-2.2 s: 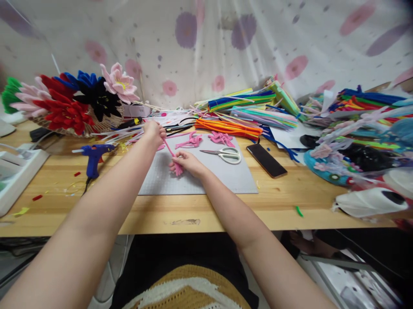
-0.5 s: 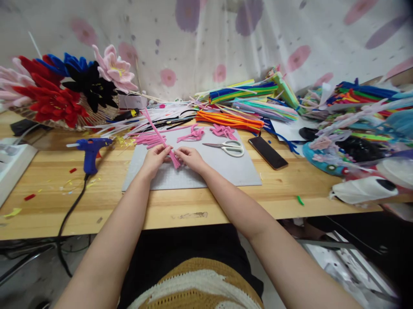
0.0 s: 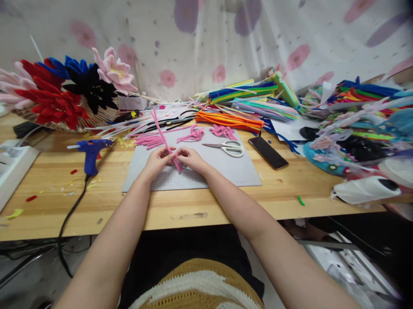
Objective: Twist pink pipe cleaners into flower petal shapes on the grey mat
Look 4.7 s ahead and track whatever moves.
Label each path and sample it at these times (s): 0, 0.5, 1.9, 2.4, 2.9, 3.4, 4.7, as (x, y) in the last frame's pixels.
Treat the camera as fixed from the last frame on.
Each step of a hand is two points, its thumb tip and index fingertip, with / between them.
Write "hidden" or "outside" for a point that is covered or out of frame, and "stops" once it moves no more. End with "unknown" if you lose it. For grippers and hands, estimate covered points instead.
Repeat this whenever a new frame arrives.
left hand: (178, 155)/(176, 149) (177, 153)/(176, 148) (176, 157)/(174, 149) (175, 152)/(170, 148) (170, 148)/(160, 143) (176, 154)/(168, 145) (167, 146)/(163, 147)
right hand: (175, 157)/(177, 158) (174, 156)/(179, 156) (176, 157)/(178, 156) (175, 161)/(177, 159) (169, 162)/(173, 161) (171, 159)/(176, 159) (169, 162)/(170, 166)

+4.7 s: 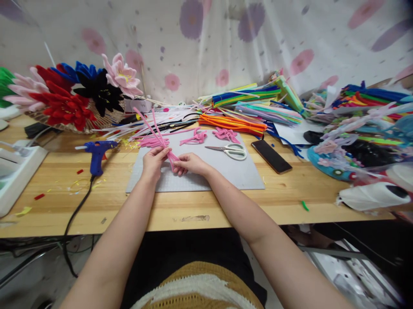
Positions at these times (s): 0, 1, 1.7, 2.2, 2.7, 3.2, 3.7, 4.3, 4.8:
pink pipe cleaner bundle with long stems: (170, 155) (142, 149) (167, 157) (169, 158) (170, 158) (171, 158) (178, 159) (179, 159) (175, 159)
short pink pipe cleaner piece: hidden (158, 141) (177, 163) (176, 160) (175, 158) (175, 157) hidden hidden hidden
left hand: (171, 149)/(166, 149) (144, 145)/(139, 146) (173, 154)/(171, 153) (176, 156)/(171, 155) (177, 157)/(171, 155) (178, 156)/(172, 154) (183, 161)/(180, 156) (185, 162)/(184, 159) (173, 148)/(175, 147)
right hand: (172, 164)/(173, 168) (163, 144)/(161, 145) (177, 161)/(178, 160) (178, 161)/(178, 161) (180, 159)/(179, 159) (180, 155)/(180, 154) (192, 144)/(198, 141) (181, 152)/(181, 149) (175, 158)/(172, 159)

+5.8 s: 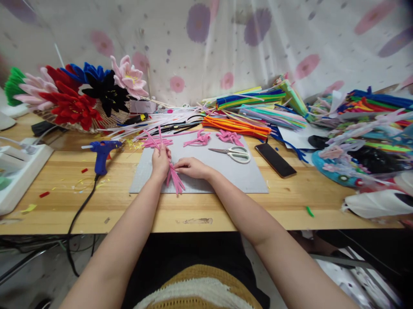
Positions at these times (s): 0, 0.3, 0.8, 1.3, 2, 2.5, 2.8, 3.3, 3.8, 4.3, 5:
pink pipe cleaner bundle with long stems: (169, 164) (171, 160) (168, 161) (172, 156) (168, 154) (171, 152) (171, 152) (171, 153) (170, 155) (180, 151) (178, 154)
left hand: (164, 140)/(167, 149) (167, 140)/(169, 149) (157, 143)/(162, 150) (159, 141)/(166, 147) (155, 131)/(159, 141) (157, 129)/(163, 141) (156, 126)/(165, 139) (153, 131)/(162, 141) (149, 135)/(157, 139) (185, 144)/(179, 150) (186, 155)/(183, 153)
right hand: (176, 170)/(171, 172) (176, 166)/(173, 169) (173, 163)/(175, 161) (177, 155)/(175, 156) (177, 160)/(178, 161) (177, 155)/(179, 161) (174, 160)/(176, 162) (177, 155)/(178, 160) (175, 160)/(176, 162) (183, 153)/(183, 154) (183, 157)/(181, 159)

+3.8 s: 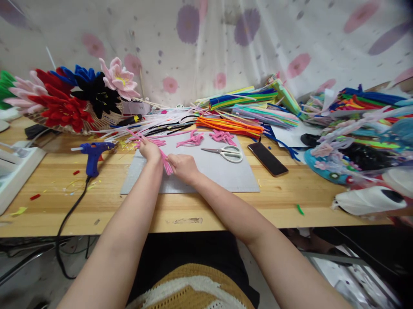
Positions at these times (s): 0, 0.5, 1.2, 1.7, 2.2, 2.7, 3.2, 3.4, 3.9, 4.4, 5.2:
pink pipe cleaner bundle with long stems: (162, 155) (172, 151) (170, 155) (171, 154) (170, 154) (169, 155) (167, 156) (168, 156) (169, 156) (164, 155) (169, 148)
left hand: (142, 136)/(150, 140) (176, 144)/(171, 151) (177, 156)/(176, 153) (175, 155)/(173, 152) (172, 151)/(169, 151) (170, 149)/(167, 154) (170, 152)/(167, 156) (171, 152)/(168, 155) (171, 149)/(169, 152) (157, 134)/(158, 139) (171, 139)/(168, 142)
right hand: (167, 161)/(168, 163) (174, 153)/(176, 154) (175, 158)/(173, 160) (176, 155)/(176, 156) (174, 153)/(175, 157) (174, 151)/(177, 155) (176, 160)/(176, 157) (176, 162)/(174, 158) (173, 157)/(176, 159) (166, 160)/(167, 161) (173, 155)/(174, 156)

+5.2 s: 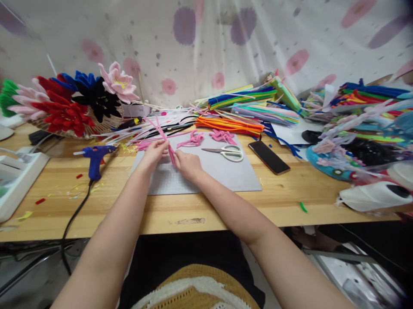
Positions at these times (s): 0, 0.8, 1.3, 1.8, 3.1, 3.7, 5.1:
pink pipe cleaner bundle with long stems: (170, 149) (172, 156) (171, 158) (170, 156) (173, 157) (175, 157) (171, 155)
left hand: (171, 140)/(168, 143) (177, 156)/(172, 154) (174, 154)/(166, 149) (171, 150)/(160, 148) (177, 154)/(174, 154) (180, 158)/(177, 155) (176, 150)/(176, 151)

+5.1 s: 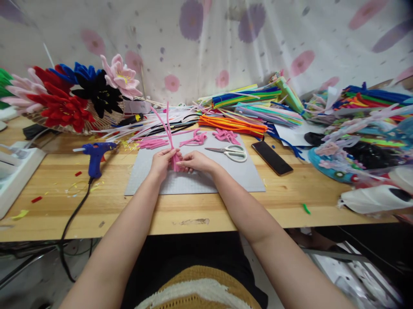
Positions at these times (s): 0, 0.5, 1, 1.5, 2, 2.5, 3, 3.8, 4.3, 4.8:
pink pipe cleaner bundle with long stems: (174, 154) (185, 156) (187, 156) (193, 147) (199, 147) (196, 148) (198, 148) (198, 149) (193, 149) (190, 150)
left hand: (179, 149)/(179, 150) (190, 156)/(188, 159) (191, 156)/(190, 160) (197, 145)/(195, 151) (201, 153)/(199, 156) (197, 148)/(200, 152) (200, 148)/(202, 151) (199, 152)/(200, 157) (197, 148)/(196, 151) (196, 149)/(192, 154)
right hand: (176, 164)/(180, 167) (183, 147)/(189, 150) (186, 143)/(192, 148) (191, 137)/(200, 143) (196, 138)/(201, 141) (193, 143)/(194, 146) (194, 139)/(199, 144) (192, 141)/(198, 144) (188, 143)/(194, 148) (188, 143)/(195, 148)

